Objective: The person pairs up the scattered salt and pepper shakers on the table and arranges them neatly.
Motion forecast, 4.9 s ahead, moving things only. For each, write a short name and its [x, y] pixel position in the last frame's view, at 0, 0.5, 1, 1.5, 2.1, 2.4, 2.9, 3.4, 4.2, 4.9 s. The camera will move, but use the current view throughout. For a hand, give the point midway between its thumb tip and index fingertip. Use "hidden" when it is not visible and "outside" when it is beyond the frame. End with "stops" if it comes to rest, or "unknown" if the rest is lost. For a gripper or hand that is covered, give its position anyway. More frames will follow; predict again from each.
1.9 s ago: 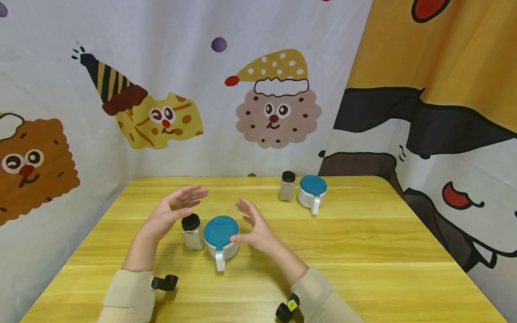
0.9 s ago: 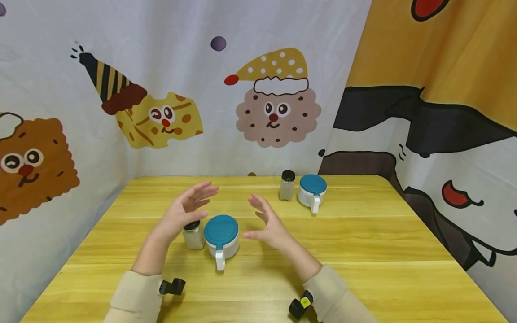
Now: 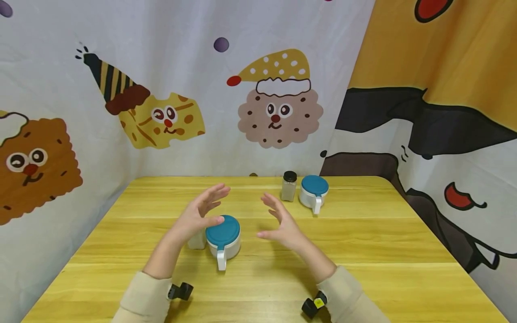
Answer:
left hand: [226, 201] [231, 203] [239, 206] [248, 210] [259, 210] [264, 209] [269, 203] [272, 195] [278, 190] [280, 186]

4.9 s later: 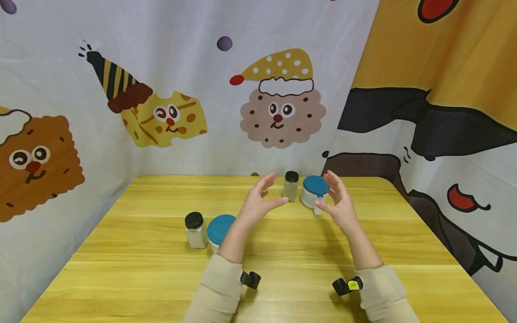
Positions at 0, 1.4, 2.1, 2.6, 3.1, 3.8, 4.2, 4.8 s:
left hand: [282, 186] [288, 185] [288, 180] [289, 178] stops

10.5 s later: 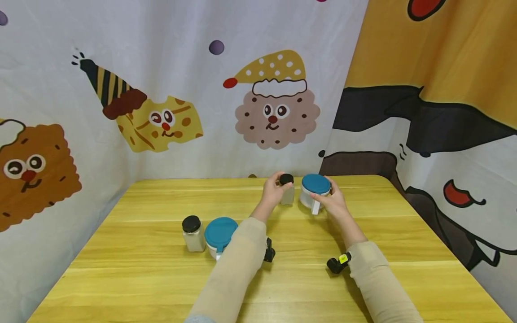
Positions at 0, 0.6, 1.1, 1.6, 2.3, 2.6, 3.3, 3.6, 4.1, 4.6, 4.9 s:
glass shaker with black cap: [286, 189] [288, 189] [290, 189] [293, 189] [297, 191] [298, 194] [298, 200] [298, 202] [298, 204] [297, 206] [296, 208]
white seasoning pot with blue lid: [315, 192] [317, 192] [319, 192] [322, 193] [326, 196] [326, 197] [327, 199] [328, 201] [329, 203] stops
left hand: [292, 179] [293, 178] [296, 179] [297, 179] [302, 181] [302, 183] [303, 189] [303, 191] [303, 193] [302, 196] [302, 198]
right hand: [321, 185] [322, 185] [324, 186] [328, 187] [331, 191] [332, 191] [333, 194] [334, 195] [334, 198] stops

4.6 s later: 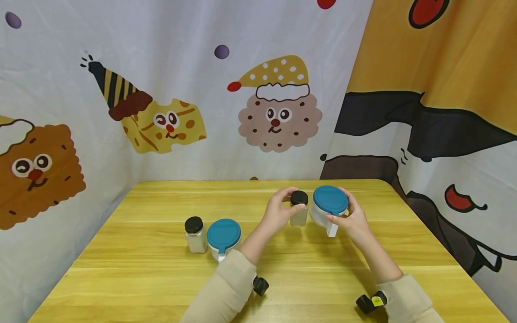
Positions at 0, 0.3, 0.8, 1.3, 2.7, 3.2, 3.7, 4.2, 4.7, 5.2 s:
glass shaker with black cap: [299, 208] [298, 211] [297, 215] [298, 219] [295, 229] stops
white seasoning pot with blue lid: [329, 207] [329, 208] [329, 211] [329, 213] [327, 224] [326, 227] [325, 228] [323, 230] stops
left hand: [304, 199] [304, 200] [303, 204] [302, 209] [300, 220] stops
right hand: [335, 202] [334, 203] [335, 206] [334, 208] [332, 219] [332, 222] [331, 224] [329, 226] stops

